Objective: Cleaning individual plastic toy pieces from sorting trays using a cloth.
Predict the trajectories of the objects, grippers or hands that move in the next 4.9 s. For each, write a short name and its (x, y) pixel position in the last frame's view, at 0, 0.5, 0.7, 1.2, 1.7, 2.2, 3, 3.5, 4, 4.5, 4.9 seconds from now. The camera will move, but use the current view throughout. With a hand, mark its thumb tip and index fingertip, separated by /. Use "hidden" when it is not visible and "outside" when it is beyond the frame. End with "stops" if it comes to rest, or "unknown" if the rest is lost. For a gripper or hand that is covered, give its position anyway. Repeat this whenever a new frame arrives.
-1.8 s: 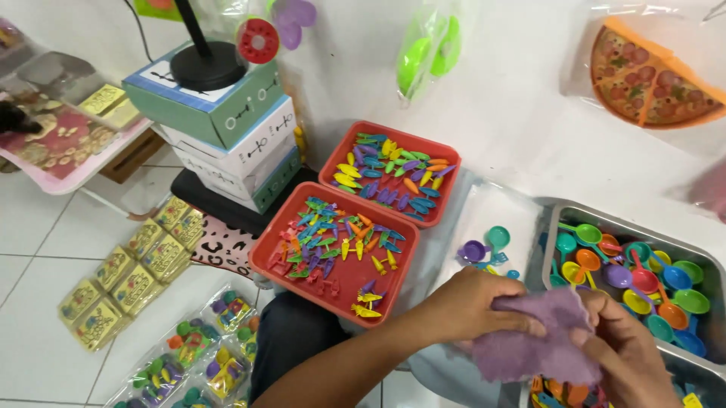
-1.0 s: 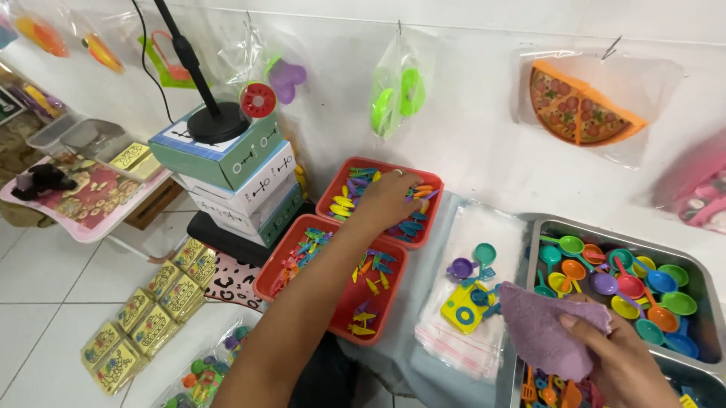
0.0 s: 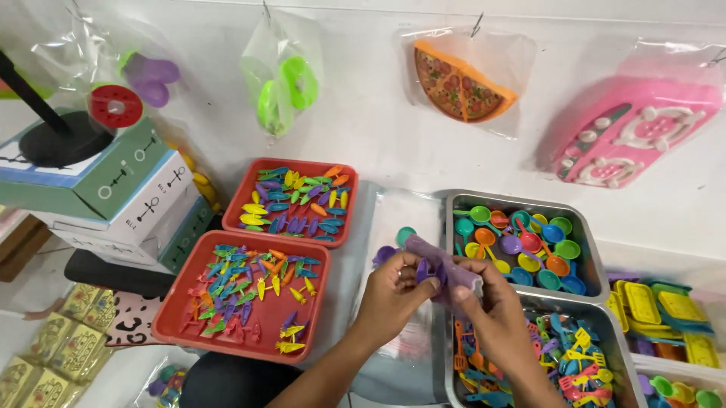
purple cleaning cloth: (449, 270) (438, 282) (442, 282) (438, 286) (444, 297) (440, 300) (438, 292) (446, 288) (467, 269) (451, 278) (453, 287)
purple plastic toy vegetable pair: (428, 271) (426, 287) hidden hidden hidden hidden hidden hidden (426, 265) (441, 281) hidden
left hand: (435, 287)/(434, 271) (435, 299)/(442, 285) (433, 298)/(442, 290) (430, 292)/(432, 290) (431, 294)/(432, 291) (427, 287)/(423, 285) (426, 289)/(431, 275) (427, 289)/(433, 274) (406, 265)/(406, 254) (434, 293)/(431, 261) (434, 298)/(434, 282)
right hand: (462, 289)/(451, 269) (454, 295)/(449, 272) (457, 298)/(453, 279) (448, 300)/(442, 279) (446, 302)/(441, 290) (445, 298)/(447, 285) (449, 295)/(450, 274) (455, 291)/(454, 276) (497, 268)/(487, 251) (456, 290)/(450, 267) (459, 294)/(450, 280)

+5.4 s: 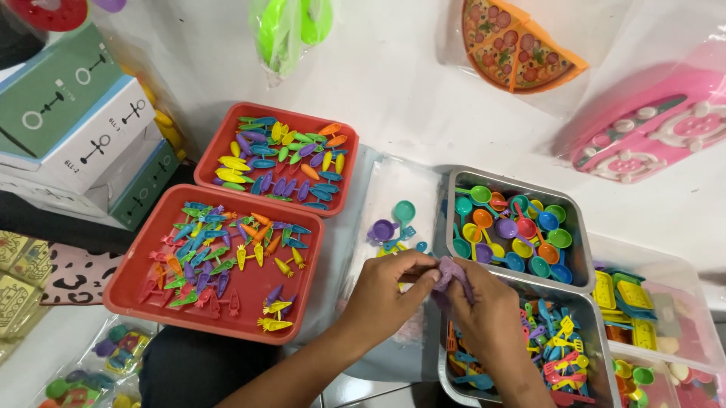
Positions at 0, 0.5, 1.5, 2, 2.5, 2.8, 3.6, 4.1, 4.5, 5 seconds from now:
purple cleaning cloth: (451, 278) (448, 275) (489, 237) (463, 254) (467, 254) (469, 252) (452, 275) (447, 287) (453, 284) (451, 290)
green plastic toy vegetable pair: hidden hidden hidden hidden hidden (241, 220) (454, 266) (451, 270) hidden hidden
left hand: (432, 279)/(437, 269) (427, 276)/(434, 258) (371, 238)/(374, 217) (216, 245)/(212, 240) (214, 240)/(207, 238) (241, 233)/(241, 214) (444, 275)/(454, 264) (426, 261)/(450, 269) (433, 267)/(455, 272) (421, 257)/(442, 267)
right hand: (452, 285)/(448, 265) (456, 278)/(461, 265) (506, 244)/(492, 237) (488, 243)/(483, 240) (490, 240)/(487, 233) (479, 283)/(486, 247) (466, 290)/(458, 262) (460, 291)/(454, 265) (464, 281)/(458, 266) (462, 284)/(456, 272)

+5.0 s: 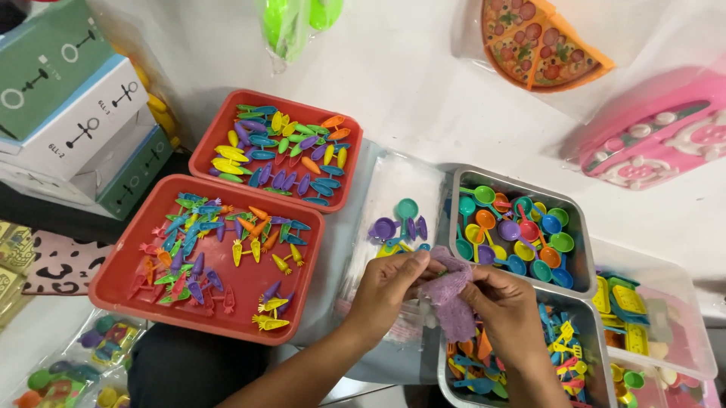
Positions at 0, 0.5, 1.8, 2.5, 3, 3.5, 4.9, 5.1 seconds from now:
purple cleaning cloth: (450, 294) (456, 291) (456, 283) (479, 270) (453, 290) (462, 291) (458, 270) (465, 267)
green plastic toy vegetable pair: hidden hidden hidden (446, 270) (453, 267) (475, 258) (444, 260) (412, 234)
left hand: (423, 260)/(444, 270) (427, 265)/(449, 270) (431, 288)/(449, 264) (437, 285)/(442, 261) (437, 274)/(444, 256) (424, 274)/(443, 233) (438, 280)/(425, 235) (422, 257)/(408, 223)
right hand: (462, 288)/(456, 276) (464, 285)/(462, 269) (469, 278)/(465, 263) (500, 267)/(495, 254) (462, 284)/(460, 264) (478, 278)/(477, 266) (472, 271)/(466, 253) (490, 262)/(481, 246)

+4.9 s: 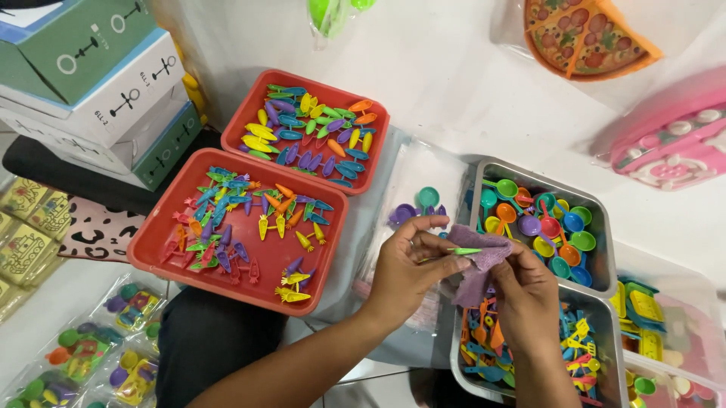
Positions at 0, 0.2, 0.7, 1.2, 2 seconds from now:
purple cleaning cloth: (479, 261) (486, 258) (498, 259) (553, 262) (496, 167)
green plastic toy vegetable pair: (465, 250) (435, 223) (435, 218) (433, 226) (433, 226)
left hand: (460, 268)/(449, 224) (446, 245)/(433, 210) (463, 242)/(450, 202) (444, 274)/(441, 241) (411, 286)/(422, 263)
right hand: (494, 263)/(488, 245) (512, 255)/(504, 238) (529, 262)/(512, 248) (573, 260)/(577, 240) (520, 162)/(518, 160)

